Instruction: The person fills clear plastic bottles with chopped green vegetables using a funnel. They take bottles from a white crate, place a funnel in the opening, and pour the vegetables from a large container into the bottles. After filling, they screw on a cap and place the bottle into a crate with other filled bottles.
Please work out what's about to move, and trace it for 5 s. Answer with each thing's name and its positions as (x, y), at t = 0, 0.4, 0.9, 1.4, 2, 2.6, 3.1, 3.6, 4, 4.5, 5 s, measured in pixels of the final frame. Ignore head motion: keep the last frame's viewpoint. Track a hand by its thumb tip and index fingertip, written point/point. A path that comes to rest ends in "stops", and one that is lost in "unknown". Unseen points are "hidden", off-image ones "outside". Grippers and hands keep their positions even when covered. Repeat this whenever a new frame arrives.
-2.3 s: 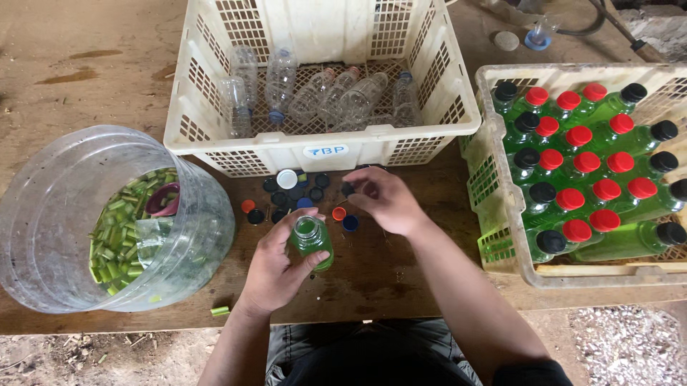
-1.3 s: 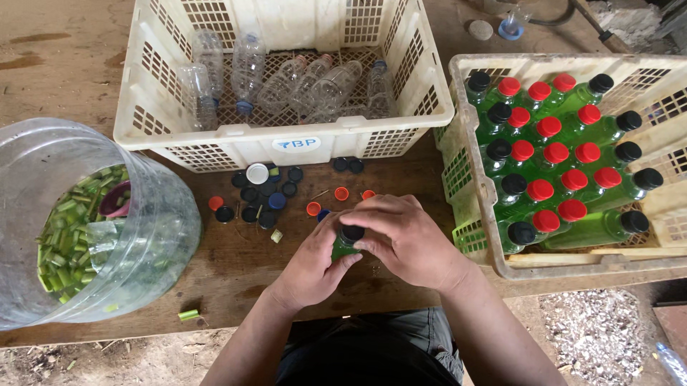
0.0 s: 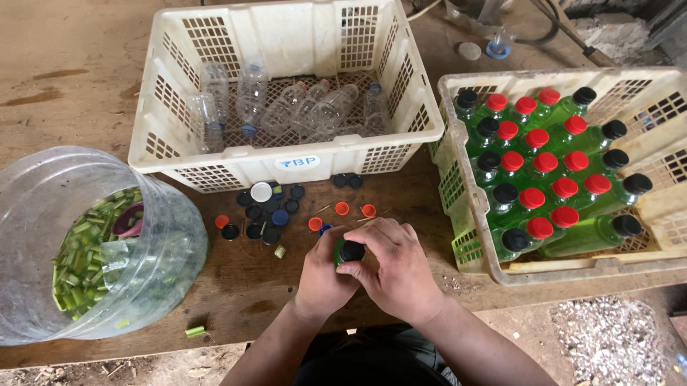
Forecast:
bottle of green liquid: (346, 254) (363, 260) (568, 211) outside (584, 198) (599, 203) (627, 223) (627, 223) (627, 223) hidden hidden
black bottle cap: (352, 251) (377, 253) (638, 208) outside (601, 184) (619, 190) (653, 213) (653, 213) (653, 213) hidden hidden
left hand: (364, 259)/(351, 232) (378, 270)/(351, 235) (529, 249)/(547, 174) (653, 196)/outside (577, 158)/(609, 122) (579, 166)/(599, 136) (403, 238)/(406, 203) (297, 290)/(289, 256) (290, 236)/(273, 201) (275, 125)/(261, 106) (277, 158)/(272, 168)
right hand: (341, 268)/(350, 237) (353, 283)/(364, 239) (568, 229)/(586, 187) outside (574, 198)/(586, 182) (603, 196)/(617, 166) (587, 253)/(611, 239) (454, 259)/(469, 240) (418, 221)/(429, 191) (359, 122)/(356, 104) (342, 116)/(324, 95)

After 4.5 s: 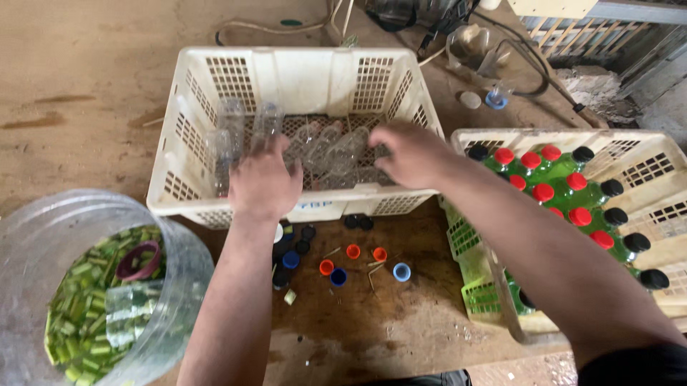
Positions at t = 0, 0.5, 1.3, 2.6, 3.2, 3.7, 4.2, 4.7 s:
smooth clear plastic bottle: (346, 151) (346, 151) (328, 120) (344, 119) stops
ribbed clear bottle with red neck ring: (219, 159) (219, 159) (226, 147) (260, 173) (265, 165) (262, 159) (271, 105) (239, 90)
clear bottle with orange neck ring: (323, 147) hidden hidden (358, 99) (364, 181) (360, 175) (359, 164) (347, 179)
left hand: (296, 164)/(283, 145) (294, 196)/(288, 206) (207, 149)/(195, 141) (277, 170)/(254, 153) (283, 142)/(251, 147) (277, 136)/(245, 144) (262, 79)/(240, 90) (240, 118)/(210, 116)
right hand: (379, 165)/(375, 147) (357, 155)/(340, 133) (334, 154)/(334, 138) (345, 96)/(358, 88) (354, 193)/(350, 176) (343, 182)/(343, 175) (343, 165)/(335, 167) (319, 181)/(323, 167)

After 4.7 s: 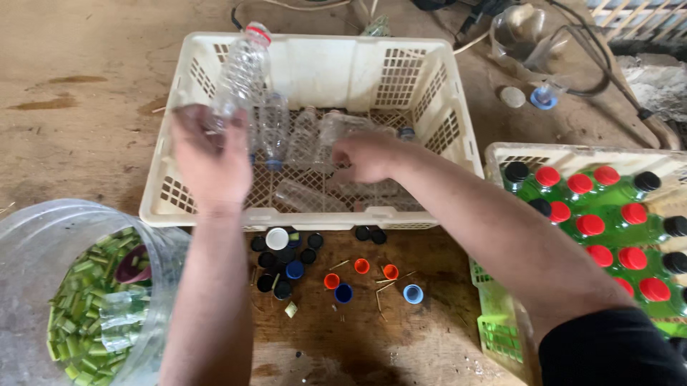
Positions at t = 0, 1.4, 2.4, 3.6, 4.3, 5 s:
maroon funnel: (133, 265) (133, 265) (133, 265) (94, 267) outside outside
smooth clear plastic bottle: (346, 128) (333, 115) outside outside outside outside
ribbed clear bottle with red neck ring: (240, 79) (307, 170) (307, 170) (307, 170) hidden hidden
clear bottle with orange neck ring: (363, 189) (368, 166) hidden hidden hidden hidden
left hand: (241, 112)/(207, 108) (298, 141)/(284, 76) outside outside (10, 300)/outside (9, 304)/outside
right hand: (330, 184)/(336, 166) (334, 81)/(317, 87) (134, 232)/(144, 221) (99, 246)/(100, 249) outside outside

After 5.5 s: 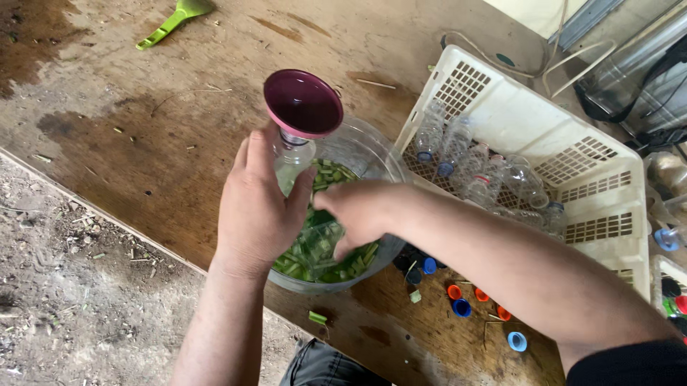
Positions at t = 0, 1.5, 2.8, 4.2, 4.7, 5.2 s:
maroon funnel: (303, 104) (303, 109) (325, 135) (307, 125) stops
clear plastic cup: (322, 242) (366, 188) (384, 128) (393, 161) (355, 215) (349, 231)
smooth clear plastic bottle: (292, 164) (296, 167) (308, 179) (308, 181) (311, 186) (311, 189)
left hand: (306, 169)/(273, 115) (311, 178)/(283, 126) (320, 187)/(307, 142) (317, 184)/(302, 118) (320, 185)/(307, 121) (317, 183)/(300, 122)
right hand: (337, 254)/(325, 208) (359, 216)/(341, 169) (385, 152)/(379, 102) (376, 185)/(384, 141) (348, 236)/(338, 193) (351, 254)/(344, 206)

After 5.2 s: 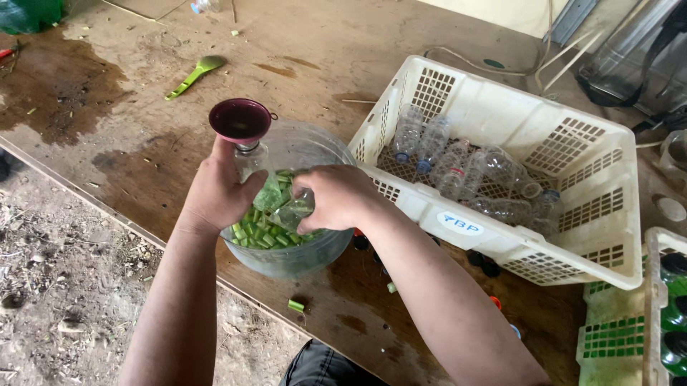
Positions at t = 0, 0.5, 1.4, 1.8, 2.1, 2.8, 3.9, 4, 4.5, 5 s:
clear plastic cup: (293, 210) (290, 215) (291, 219) (289, 221) (289, 222) (289, 219) (293, 226) (292, 225) (290, 233) (279, 243)
right hand: (304, 235)/(299, 194) (299, 237)/(298, 198) (300, 239)/(304, 205) (300, 236)/(303, 206) (299, 237)/(302, 206) (301, 232)/(305, 204) (306, 231)/(304, 207) (305, 230)/(303, 207) (316, 244)/(295, 218) (305, 256)/(269, 238)

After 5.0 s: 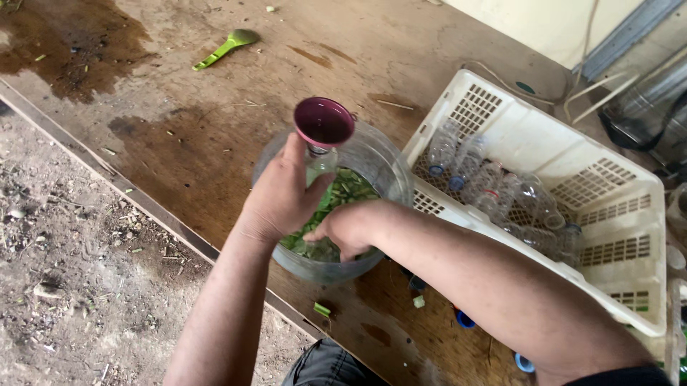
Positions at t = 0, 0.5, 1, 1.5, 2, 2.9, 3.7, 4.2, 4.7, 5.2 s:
maroon funnel: (324, 122) (325, 122) (330, 124) (328, 122) (309, 119) (331, 139) (334, 140) (329, 135) (325, 128) (322, 127)
clear plastic cup: (320, 246) (326, 245) (349, 230) (331, 248) (367, 198) (375, 116) (377, 107) (385, 103) (381, 168) (363, 182)
smooth clear plastic bottle: (319, 172) (318, 166) (319, 167) (320, 166) (315, 168) (330, 186) (329, 186) (328, 183) stops
left hand: (329, 176)/(313, 129) (328, 173)/(310, 133) (331, 174)/(312, 136) (329, 172)/(310, 136) (326, 169)/(306, 120) (337, 189)/(327, 124) (337, 190)/(328, 130) (337, 187)/(326, 127) (338, 182)/(324, 120) (333, 181)/(320, 124)
right hand: (348, 262)/(307, 238) (350, 271)/(309, 231) (354, 219)/(350, 206) (355, 260)/(312, 236) (374, 234)/(359, 183) (392, 138)/(392, 72) (408, 110)/(394, 53) (385, 133)/(405, 70) (364, 194)/(390, 148) (356, 209)/(375, 157)

